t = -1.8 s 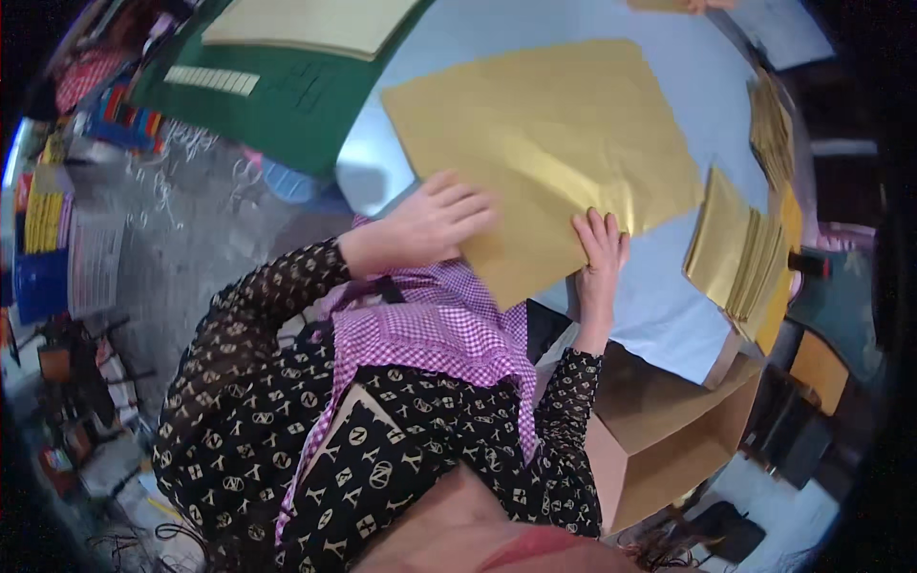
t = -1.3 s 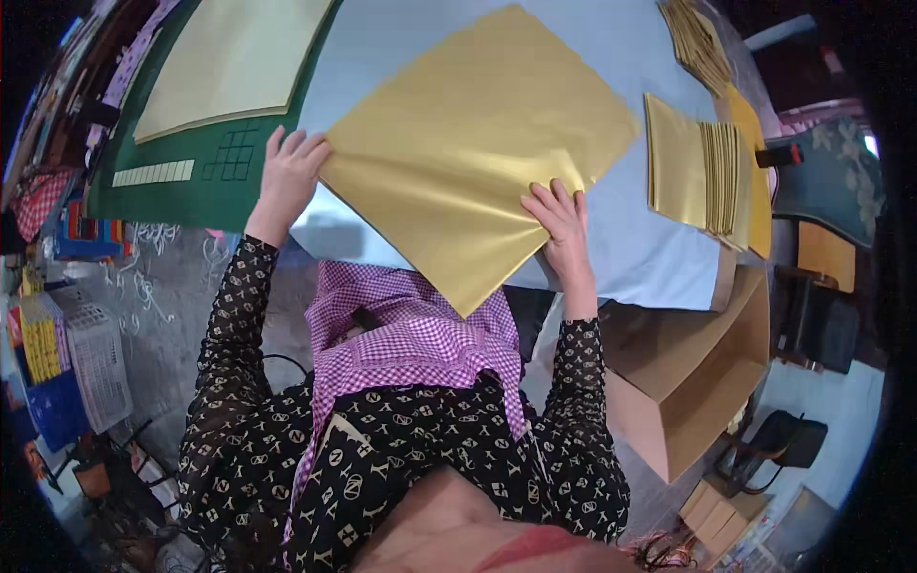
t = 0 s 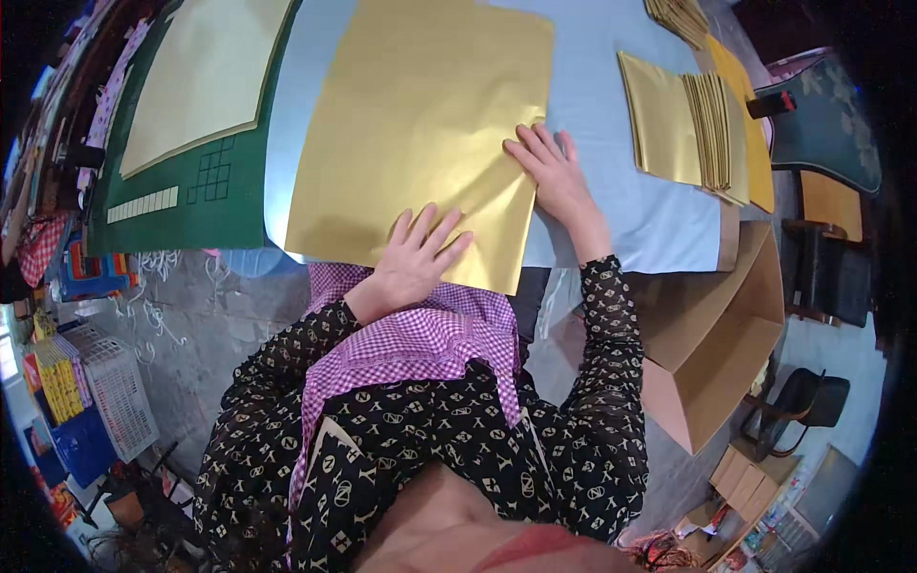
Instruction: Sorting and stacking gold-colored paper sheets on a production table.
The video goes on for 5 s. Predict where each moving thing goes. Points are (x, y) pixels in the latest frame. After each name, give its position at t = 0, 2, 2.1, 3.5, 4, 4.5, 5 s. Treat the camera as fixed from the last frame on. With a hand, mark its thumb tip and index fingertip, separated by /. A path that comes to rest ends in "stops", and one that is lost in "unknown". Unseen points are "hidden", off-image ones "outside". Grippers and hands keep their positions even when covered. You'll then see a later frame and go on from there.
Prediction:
left hand: (438, 260)/(467, 234) (460, 256)/(474, 227) (459, 255)/(473, 227) (470, 263)/(477, 231) (472, 261)/(484, 236) (474, 269)/(484, 238) (468, 272)/(477, 234)
right hand: (528, 170)/(513, 143) (490, 142)/(491, 105) (491, 141)/(492, 105) (412, 141)/(386, 114) (408, 20)/(406, 1) (381, 56)/(375, 30) (488, 166)/(473, 132)

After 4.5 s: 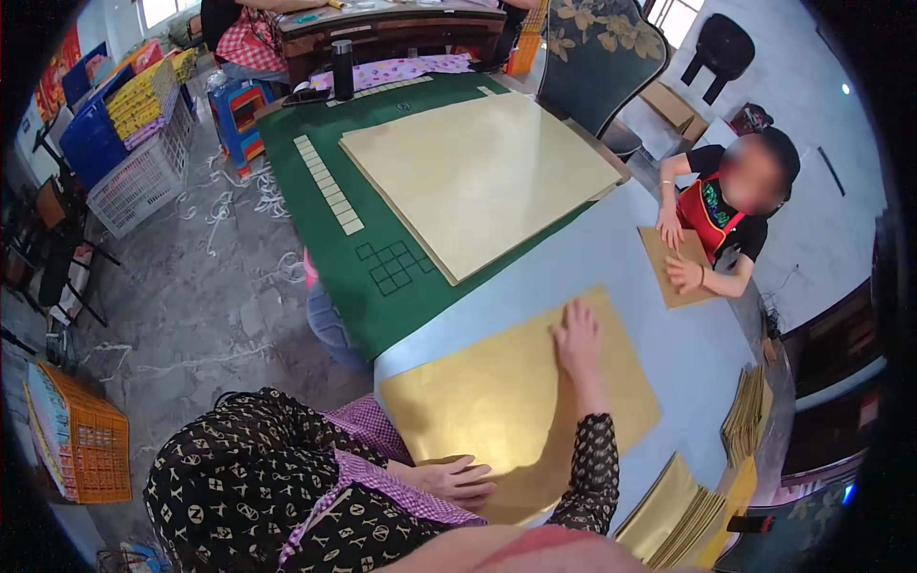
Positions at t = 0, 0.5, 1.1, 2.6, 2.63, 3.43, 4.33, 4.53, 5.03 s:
large gold foil paper sheet: (519, 398) (524, 409) (527, 428) (525, 423) (525, 423) (517, 439) (503, 452) (504, 454) (532, 425)
left hand: (456, 510)/(483, 501) (451, 507)/(483, 495) (452, 495)/(479, 494) (472, 484)/(469, 477) (466, 477)/(463, 470) (428, 377)/(455, 372) (427, 387)/(445, 385) (429, 387)/(446, 386) (450, 371)/(451, 362)
right hand: (556, 330)/(571, 307) (534, 466)/(549, 438) (565, 516)/(587, 495) (536, 513)/(540, 499) (535, 513)/(539, 499) (538, 520)/(546, 504) (543, 514)/(557, 500) (547, 515)/(557, 504) (562, 508)/(563, 505)

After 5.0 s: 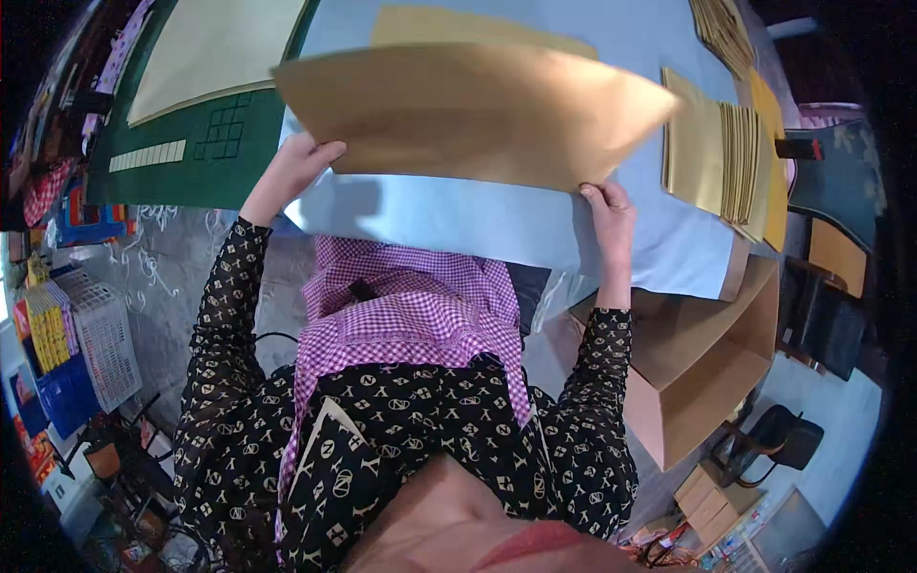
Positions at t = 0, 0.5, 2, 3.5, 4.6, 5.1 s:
large gold foil paper sheet: (470, 122) (471, 106) (473, 102) (462, 132) stops
left hand: (340, 147)/(339, 140) (358, 107)/(351, 126) (356, 149)/(350, 120) (343, 200)/(339, 176) (339, 217)/(335, 186) (335, 221)/(334, 194)
right hand: (586, 187)/(586, 183) (589, 178)/(590, 181) (599, 172)/(600, 174) (594, 184)/(592, 190) (590, 82)/(592, 78) (587, 76)/(587, 79)

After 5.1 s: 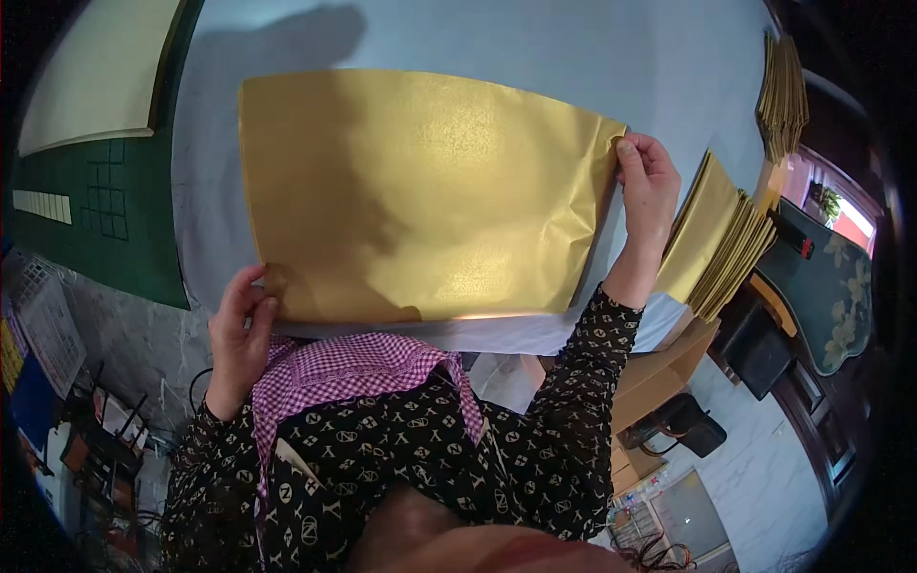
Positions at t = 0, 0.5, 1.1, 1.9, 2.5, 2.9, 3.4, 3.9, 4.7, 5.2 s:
large gold foil paper sheet: (427, 198) (424, 196) (420, 197) (405, 191) (414, 160) (428, 138) (440, 153) (428, 142) (432, 138) (442, 142)
left hand: (265, 301)/(259, 266) (266, 305)/(258, 269) (265, 305)/(258, 273) (277, 299)/(270, 270) (592, 248)/(617, 188) (598, 186)/(601, 107) (474, 126)/(451, 51) (343, 100)/(296, 43) (331, 104)/(283, 47) (346, 100)/(308, 34)
right hand: (623, 139)/(619, 135) (618, 137)/(618, 135) (618, 135)/(618, 137) (614, 120)/(618, 121) (598, 104)/(601, 106) (614, 102)/(620, 97) (602, 102)/(607, 102) (606, 90)/(613, 93) (606, 90)/(615, 94) (618, 97)/(623, 94)

